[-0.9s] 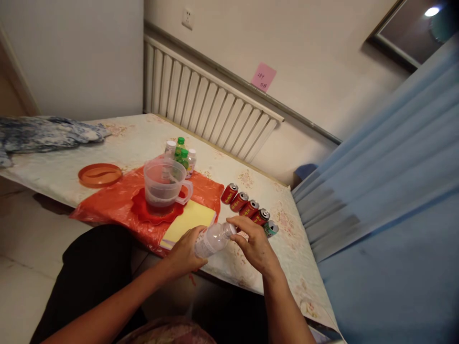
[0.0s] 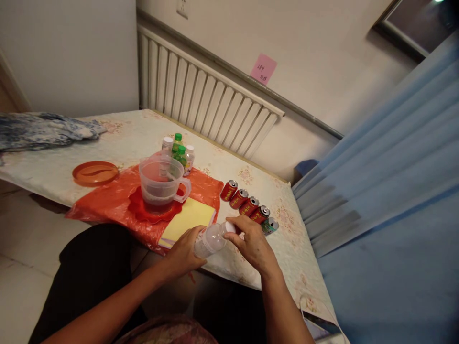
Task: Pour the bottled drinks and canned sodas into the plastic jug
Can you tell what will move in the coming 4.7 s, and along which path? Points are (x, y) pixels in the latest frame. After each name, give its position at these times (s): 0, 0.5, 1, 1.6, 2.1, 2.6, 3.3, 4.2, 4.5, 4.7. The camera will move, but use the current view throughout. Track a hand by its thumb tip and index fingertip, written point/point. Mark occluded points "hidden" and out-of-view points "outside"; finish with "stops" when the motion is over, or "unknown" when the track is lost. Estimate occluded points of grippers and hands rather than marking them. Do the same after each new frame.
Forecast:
clear bottle with white floral label: (211, 241) (212, 235) (224, 236) (230, 230) (233, 228) (232, 231) (230, 227) stops
white bottle cap: (230, 228) (228, 221) (241, 221) (249, 214) (252, 211) (251, 206) (246, 202) stops
left hand: (204, 256)/(207, 230) (210, 252)/(209, 225) (219, 254)/(219, 225) (221, 246)/(221, 227) (224, 251)/(225, 229) (221, 255)/(226, 239) (222, 250)/(223, 233) stops
right hand: (223, 232)/(223, 224) (212, 251)/(220, 224) (215, 249)/(223, 232) (224, 242)/(234, 226) (226, 236)/(234, 229) (232, 237)/(234, 227) (229, 240)/(233, 222) stops

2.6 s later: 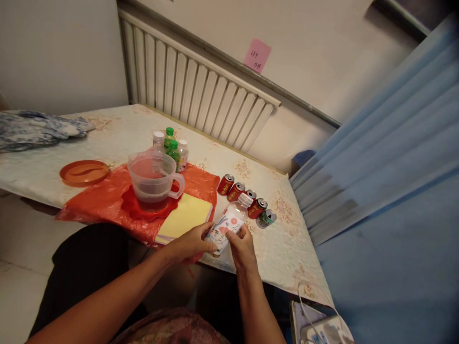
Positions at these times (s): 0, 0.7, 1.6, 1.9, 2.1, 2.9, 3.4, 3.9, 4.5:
clear bottle with white floral label: (227, 226) (225, 222) (224, 221) (224, 222) (224, 222) (224, 223) (223, 220) (222, 218) (220, 217)
white bottle cap: (245, 200) (241, 196) (240, 194) (240, 194) (240, 194) (239, 194) (237, 192) (235, 191) (233, 190)
left hand: (217, 250)/(222, 233) (218, 245)/(219, 228) (219, 246)/(219, 228) (219, 247)/(219, 229) (219, 248)/(220, 228) (217, 249)/(218, 230) (216, 246)/(218, 227) (216, 245)/(215, 225) (216, 244)/(214, 224)
right hand: (227, 231)/(230, 221) (224, 234)/(228, 217) (224, 236)/(226, 218) (224, 236)/(226, 219) (225, 235)/(226, 219) (225, 236)/(226, 219) (223, 234)/(225, 217) (219, 234)/(224, 217) (216, 236)/(222, 218)

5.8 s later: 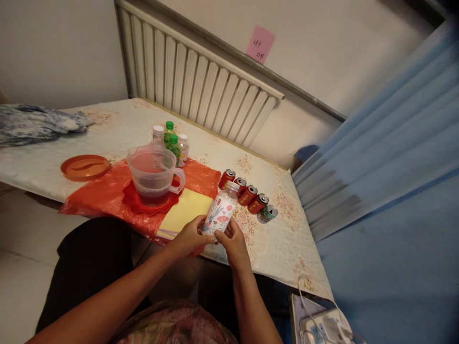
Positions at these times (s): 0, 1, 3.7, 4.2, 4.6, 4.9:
clear bottle with white floral label: (220, 211) (218, 214) hidden (231, 193) (229, 192) (229, 190)
left hand: (215, 238)/(214, 219) (213, 239)/(212, 221) (198, 213)/(201, 204) stops

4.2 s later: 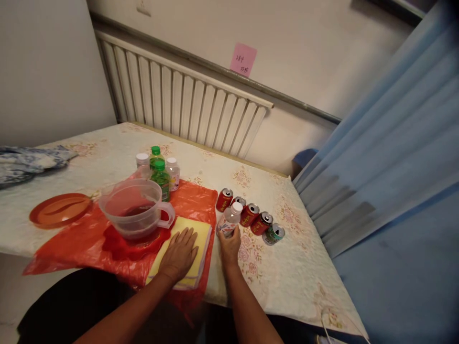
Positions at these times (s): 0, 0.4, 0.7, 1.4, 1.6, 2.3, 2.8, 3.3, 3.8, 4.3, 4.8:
clear bottle with white floral label: (229, 222) (228, 220) (227, 216) (226, 211) (226, 210) (226, 211) (225, 210) (216, 209) stops
white bottle cap: (237, 206) (237, 204) (236, 202) (234, 197) stops
green tea bottle: (161, 181) (161, 181) (161, 181) (161, 181) (161, 181) (161, 181) (161, 181) (161, 181) (161, 181) (157, 180) (183, 187)
green bottle cap: (159, 164) (159, 164) (159, 164) (159, 164) (159, 164) (159, 164) (159, 164) (159, 164) (159, 164) (158, 170) (191, 175)
left hand: (196, 247)/(198, 234) (195, 247)/(197, 235) (195, 247)/(197, 235) (195, 246)/(197, 235) (194, 247)/(197, 235) (194, 247)/(197, 235) (193, 248)/(196, 236) (191, 253)/(197, 240) (188, 258)/(197, 244) (188, 257)/(197, 245) (188, 247)/(193, 234)
right hand: (221, 229)/(231, 223) (221, 229)/(231, 224) (221, 225)/(230, 221) (220, 221)/(229, 218) (220, 220)/(229, 218) (220, 220)/(229, 217) (219, 221)/(228, 218) (223, 228)/(229, 226) (184, 192)/(184, 187) (155, 176)/(148, 165) (184, 178)/(182, 172)

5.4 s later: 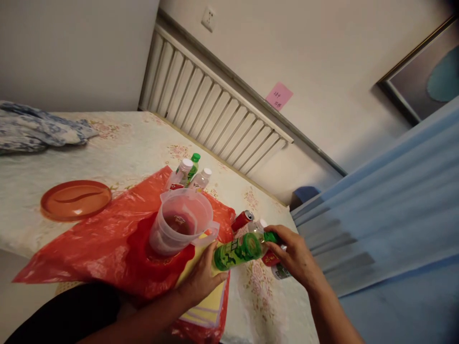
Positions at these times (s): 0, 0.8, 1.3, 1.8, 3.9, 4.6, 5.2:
green tea bottle: (239, 251) (232, 279) (231, 281) (229, 285) stops
green bottle cap: (270, 238) (256, 259) (257, 262) (259, 247) hidden hidden (211, 266)
left hand: (220, 272)/(217, 242) (220, 305)/(229, 279) (219, 306)/(228, 282) (214, 312)/(223, 287) (211, 315)/(221, 286) (211, 315)/(221, 285) (208, 320)/(220, 288)
right hand: (267, 241)/(263, 233) (255, 265)/(248, 253) (255, 264)/(250, 258) (257, 250)/(257, 240) unknown

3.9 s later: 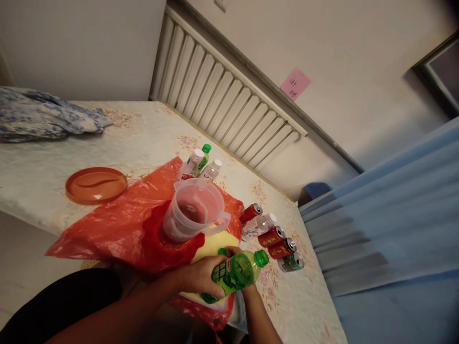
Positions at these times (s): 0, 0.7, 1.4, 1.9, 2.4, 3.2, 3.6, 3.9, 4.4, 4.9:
green tea bottle: (235, 273) (235, 274) (234, 275) (227, 274) (227, 278) (198, 213) (196, 214) (197, 216) stops
clear plastic jug: (193, 210) (193, 210) (193, 210) (191, 211) (213, 198) (254, 212) (252, 222) (252, 226) (254, 223) (257, 223)
left hand: (220, 298)/(229, 273) (220, 298)/(230, 272) (218, 302)/(229, 274) (212, 305)/(228, 273) (206, 309)/(224, 274) (189, 234)/(195, 216) (188, 233)/(193, 215) (188, 234)/(194, 216) (188, 234)/(195, 217) (187, 235)/(196, 219)

